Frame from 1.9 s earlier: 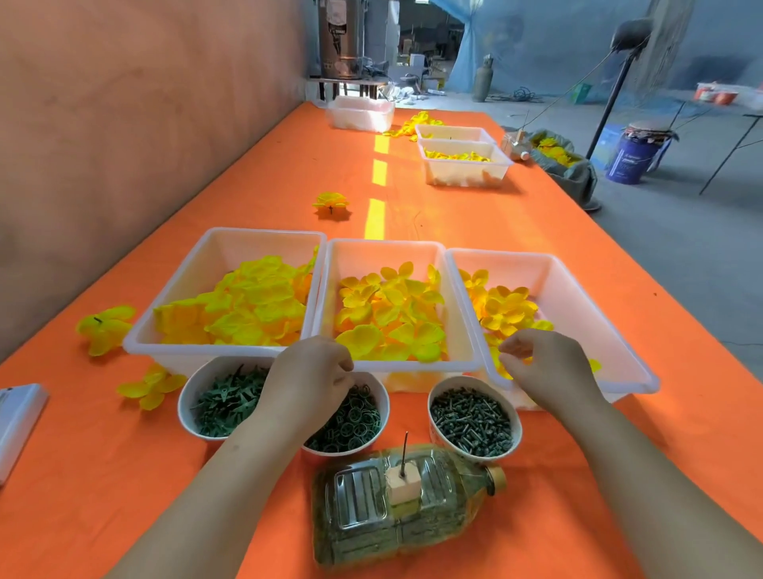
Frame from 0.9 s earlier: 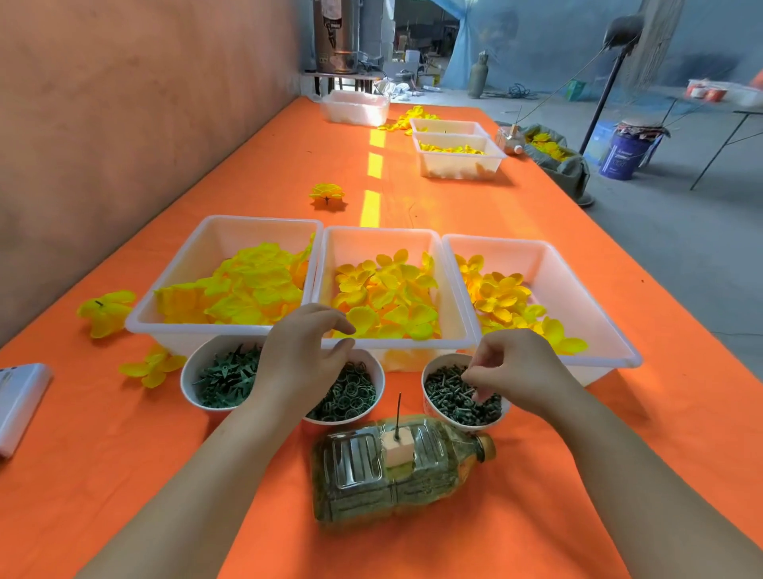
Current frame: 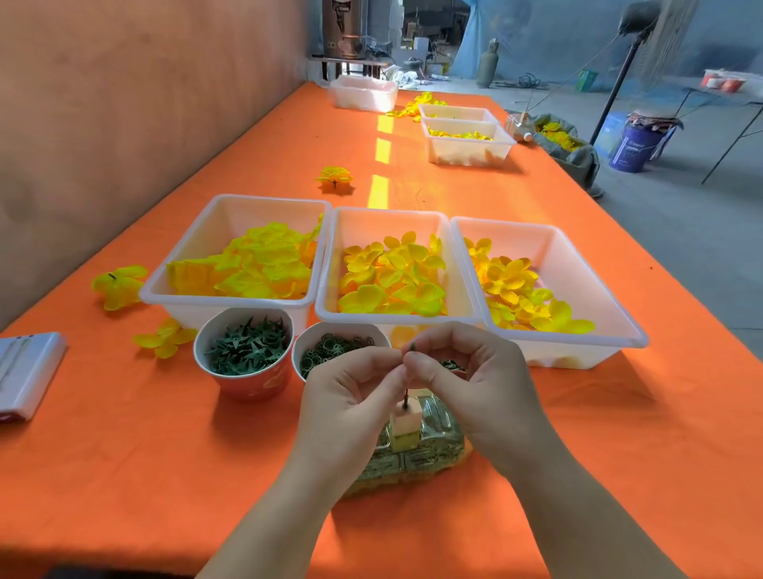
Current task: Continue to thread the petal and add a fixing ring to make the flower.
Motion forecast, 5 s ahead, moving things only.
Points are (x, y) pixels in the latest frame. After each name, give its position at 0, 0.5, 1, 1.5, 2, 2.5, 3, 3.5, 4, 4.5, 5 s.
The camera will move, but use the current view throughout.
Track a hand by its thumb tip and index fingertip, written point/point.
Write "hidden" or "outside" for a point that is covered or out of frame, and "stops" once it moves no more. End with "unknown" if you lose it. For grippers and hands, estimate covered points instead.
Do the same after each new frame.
left hand: (411, 367)/(419, 364) (410, 368)/(417, 369) (410, 361)/(418, 368) (408, 363)/(420, 367) (413, 365)/(422, 367) (406, 379)/(414, 367) (409, 380)/(410, 376) (416, 393)/(410, 386) (421, 390)/(416, 383) (424, 391)/(418, 385) (413, 392)/(416, 388)
right hand: (406, 358)/(404, 352) (412, 358)/(413, 352) (407, 354)/(411, 348) (401, 355)/(407, 353) (415, 352)/(413, 349) (408, 366)/(407, 360) (401, 388)/(408, 392) (441, 364)/(447, 354) (501, 329)/(503, 311) (500, 311)/(505, 314) (499, 300)/(518, 297)

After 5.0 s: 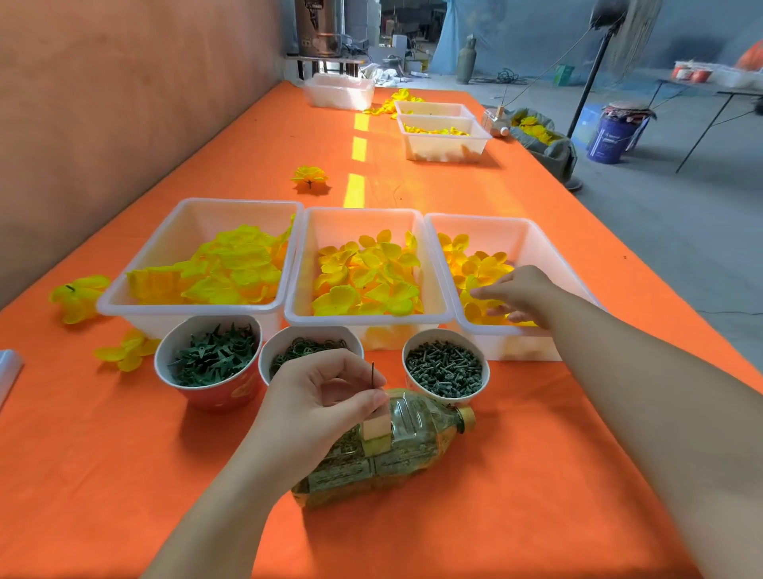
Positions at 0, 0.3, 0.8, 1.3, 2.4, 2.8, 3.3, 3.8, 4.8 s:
small yellow four-lobed petal: hidden (481, 284) (483, 269) (389, 279) (371, 350) (368, 360) (373, 364) (364, 303) (369, 370)
left hand: (379, 395)/(380, 391) (381, 393)/(382, 391) (381, 389)/(382, 387) (334, 300)/(337, 298) (370, 346)/(373, 350) (368, 362)/(353, 370) (371, 368)/(355, 374) (343, 312)/(360, 293) (376, 368)/(363, 342)
right hand: (472, 296)/(491, 292) (493, 289)/(498, 292) (505, 258)/(501, 263) (420, 294)/(412, 278) (370, 349)/(356, 358) (371, 355)/(366, 360) (373, 361)/(382, 369) (378, 316)/(381, 301) (367, 358)/(365, 369)

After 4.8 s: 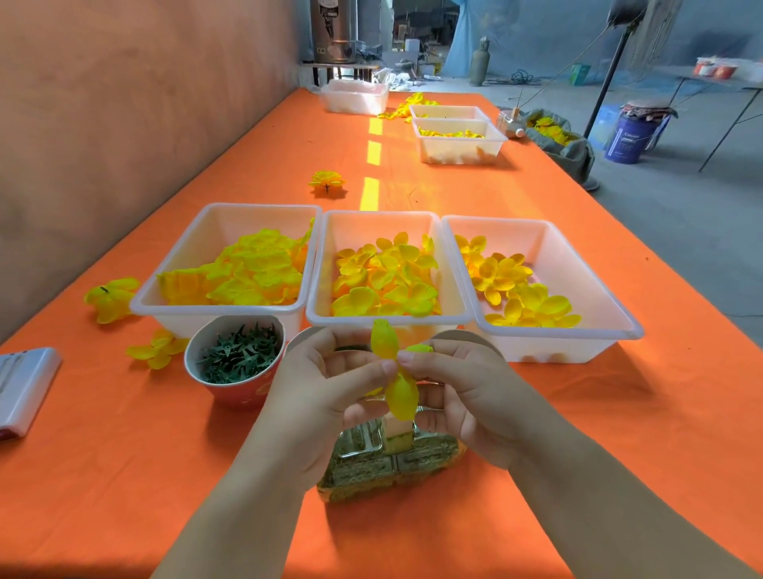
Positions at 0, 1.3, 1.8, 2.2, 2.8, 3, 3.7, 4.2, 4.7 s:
small yellow four-lobed petal: (395, 368) (397, 366) (396, 383) (396, 401) (397, 413) (401, 416) (395, 407) (394, 403) (397, 409)
left hand: (401, 367)/(389, 341) (401, 366)/(396, 342) (391, 376)/(391, 353) (394, 390)/(384, 359) (402, 392)/(399, 385) (407, 396)/(404, 393) stops
right hand: (394, 356)/(391, 367) (393, 371)/(392, 371) (395, 371)/(393, 379) (396, 390)/(401, 398) (387, 399)/(391, 390) (396, 418)/(402, 379) (402, 281)/(410, 289) (368, 301)/(375, 297) (414, 262)/(404, 256)

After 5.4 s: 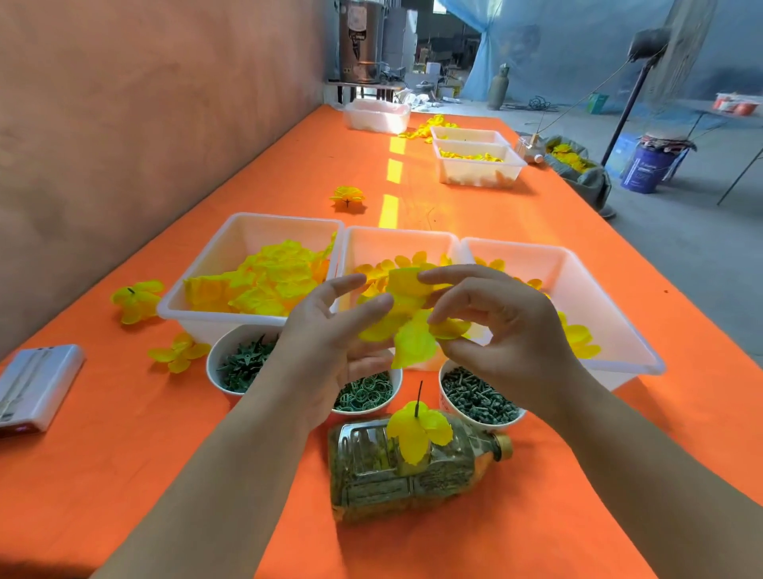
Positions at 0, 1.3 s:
large yellow four-lobed petal: (412, 316) (422, 376)
left hand: (399, 297)/(373, 276) (442, 377)/(414, 331)
right hand: (444, 342)/(432, 323) (422, 371)/(410, 372)

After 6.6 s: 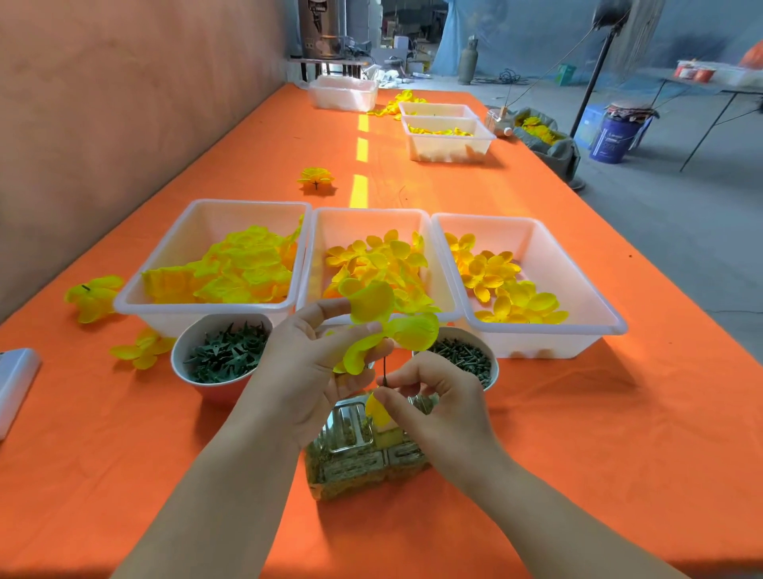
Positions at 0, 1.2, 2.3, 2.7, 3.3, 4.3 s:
large yellow four-lobed petal: (381, 327) (391, 362) (386, 397) (388, 395) (386, 395) (383, 412)
large yellow four-lobed petal: hidden hidden (409, 301) (409, 301) (411, 290) (381, 265)
left hand: (368, 337)/(362, 316) (403, 358)/(376, 315) (382, 385)/(372, 351) (397, 381)/(394, 380) (399, 387)/(393, 387) (378, 291)/(364, 265)
right hand: (378, 391)/(385, 387) (394, 356)/(384, 355) (394, 389)/(390, 405) (393, 391)/(410, 405) (414, 275)/(412, 279) (418, 247)/(412, 257)

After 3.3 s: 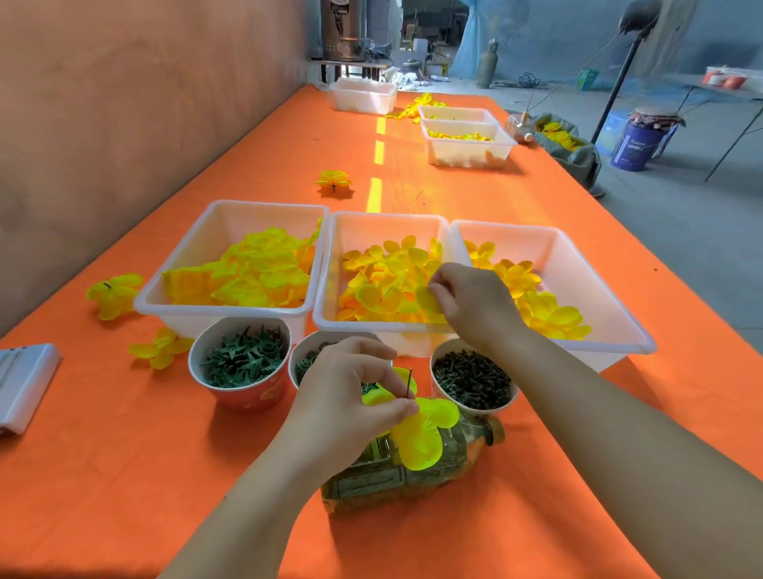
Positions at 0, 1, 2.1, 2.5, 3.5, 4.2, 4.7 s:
large yellow four-lobed petal: (411, 417) (412, 439) stops
large yellow four-lobed petal: (432, 301) (408, 279) (413, 367) (411, 378) (409, 397) (404, 398) (403, 402)
left hand: (419, 403)/(414, 403) (405, 306)/(390, 277) (414, 363)/(396, 333) (405, 360)/(399, 331) (392, 381)/(384, 351) (398, 362)/(384, 338) (396, 372)/(390, 344)
right hand: (434, 285)/(432, 288) (445, 259)/(438, 269) (412, 366)/(416, 354) (413, 368)/(413, 357) (410, 388)/(409, 370) (401, 397)/(413, 381) (412, 397)/(424, 400)

